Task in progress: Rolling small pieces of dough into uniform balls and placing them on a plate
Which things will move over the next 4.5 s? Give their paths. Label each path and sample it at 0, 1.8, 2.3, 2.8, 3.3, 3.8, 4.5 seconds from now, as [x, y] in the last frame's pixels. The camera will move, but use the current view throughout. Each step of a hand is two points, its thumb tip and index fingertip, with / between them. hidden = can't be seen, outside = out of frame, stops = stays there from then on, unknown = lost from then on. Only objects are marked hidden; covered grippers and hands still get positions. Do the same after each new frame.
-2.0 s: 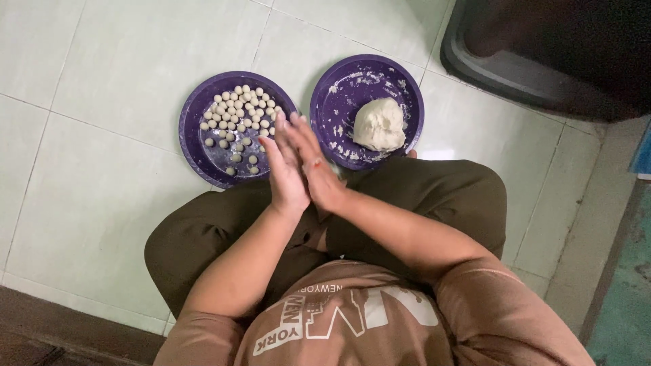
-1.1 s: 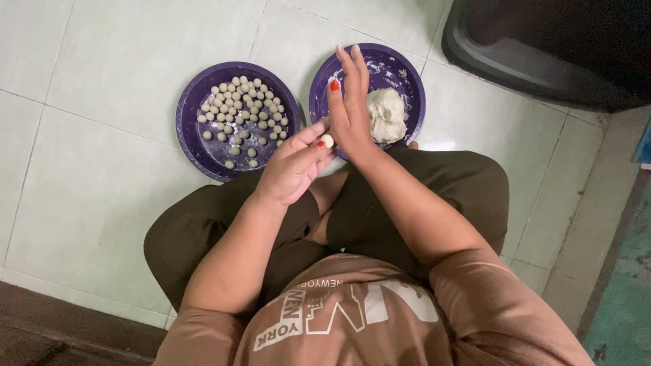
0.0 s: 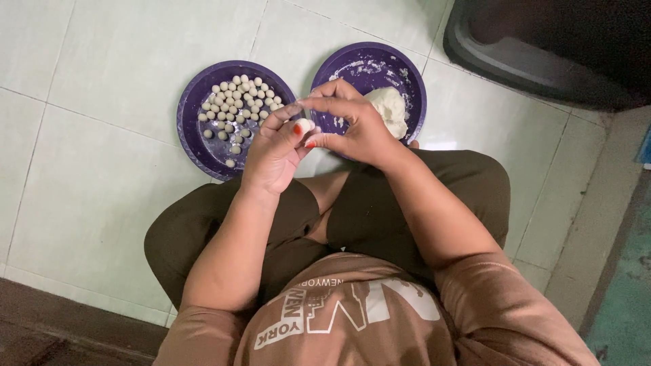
small white dough ball: [303, 126] hidden hidden [219, 108] hidden hidden hidden
left hand: [299, 125]/[299, 107] [281, 137]/[293, 111] [300, 122]/[327, 114] [232, 110]/[236, 93] [173, 109]/[176, 92] [241, 102]/[236, 87] [278, 116]/[275, 100]
right hand: [303, 143]/[302, 108] [317, 166]/[282, 120] [301, 153]/[283, 110] [321, 96]/[324, 58] [321, 99]/[329, 58] [383, 89]/[387, 68] [381, 106]/[397, 94]

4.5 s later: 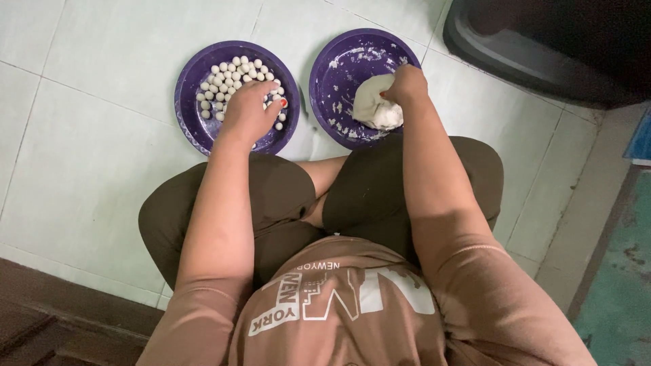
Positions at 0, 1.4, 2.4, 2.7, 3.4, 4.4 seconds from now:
left hand: [279, 101]/[275, 85] [296, 108]/[292, 92] [303, 97]/[298, 78] [308, 103]/[301, 78] [311, 113]/[313, 81] [307, 103]/[302, 79]
right hand: [380, 98]/[396, 87] [388, 76]/[395, 78] [303, 112]/[304, 97] [302, 116]/[300, 98] [307, 115]/[307, 107] [309, 116]/[311, 92]

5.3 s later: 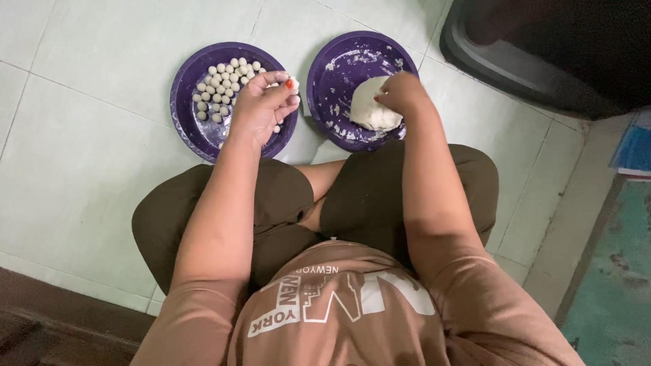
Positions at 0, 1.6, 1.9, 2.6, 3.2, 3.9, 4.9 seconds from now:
small white dough ball: [294, 85] [293, 118] hidden hidden [307, 135] hidden hidden
left hand: [293, 84]/[287, 78] [270, 76]/[306, 65] [270, 91]/[306, 72] [264, 103]/[291, 62] [257, 116]/[271, 67] [261, 110]/[278, 66] [266, 110]/[291, 70]
right hand: [377, 105]/[389, 108] [305, 91]/[291, 76] [282, 119]/[278, 83] [324, 125]/[294, 82] [327, 102]/[300, 66] [327, 114]/[302, 81] [332, 106]/[302, 70]

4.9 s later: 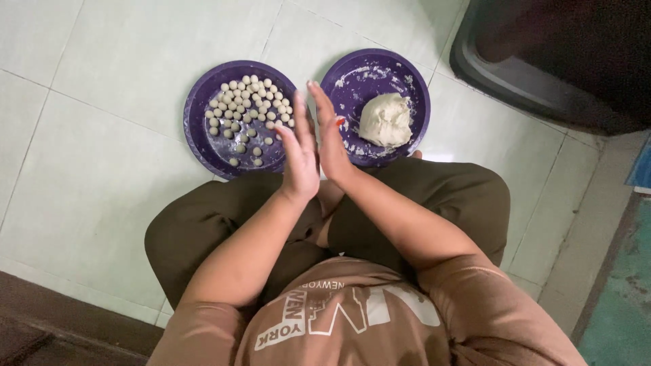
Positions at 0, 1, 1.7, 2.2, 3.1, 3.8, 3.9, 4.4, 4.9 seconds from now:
small white dough ball: hidden hidden hidden hidden hidden [328, 136] [319, 143] [312, 150] [312, 143]
left hand: [271, 127]/[296, 87] [296, 110]/[310, 117] [202, 101]/[216, 101] [217, 106]/[223, 100] [207, 112]/[222, 113] [296, 139]/[302, 136] [304, 142]/[314, 145] [312, 141]/[316, 146] [309, 135]/[311, 140]
right hand: [336, 122]/[307, 86] [321, 108]/[326, 69] [348, 130]/[343, 112] [386, 94]/[387, 73] [388, 92]/[380, 89] [336, 140]/[334, 121] [323, 150]/[323, 128] [311, 156]/[312, 142] [307, 158]/[309, 138]

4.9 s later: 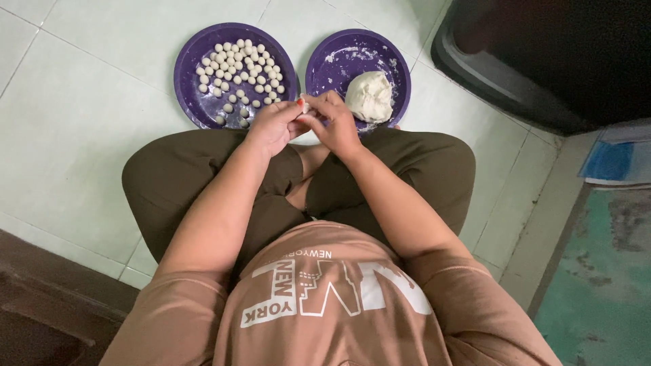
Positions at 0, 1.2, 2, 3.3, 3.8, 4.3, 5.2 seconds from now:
small white dough ball: [304, 105] [305, 102] [301, 109] [304, 125] hidden hidden hidden
left hand: [302, 99]/[302, 105] [300, 95]/[304, 100] [298, 95]/[302, 102] [291, 88]/[311, 92] [282, 100]/[305, 86] [274, 93]/[300, 83] [270, 96]/[293, 85]
right hand: [298, 117]/[301, 97] [302, 110]/[308, 87] [300, 115]/[303, 99] [313, 111]/[300, 80] [309, 129]/[288, 87] [309, 123]/[291, 84] [311, 128]/[293, 95]

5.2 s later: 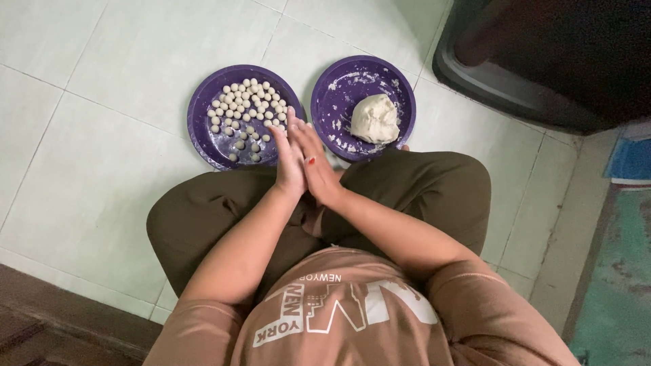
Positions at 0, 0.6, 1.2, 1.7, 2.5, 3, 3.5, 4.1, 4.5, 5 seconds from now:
left hand: [272, 128]/[294, 114] [296, 136]/[307, 116] [285, 125]/[311, 111] [284, 131]/[298, 101] [285, 132]/[299, 109] [285, 127]/[295, 134] [216, 101]/[228, 104] [219, 89]/[226, 93] [226, 95]/[233, 97] [224, 99]/[230, 102]
right hand: [314, 156]/[293, 125] [326, 127]/[312, 104] [313, 154]/[299, 121] [311, 156]/[303, 123] [307, 149]/[307, 117] [330, 129]/[326, 97] [452, 87]/[446, 92] [414, 95]/[417, 90] [398, 101]/[402, 94] [368, 115]/[371, 107]

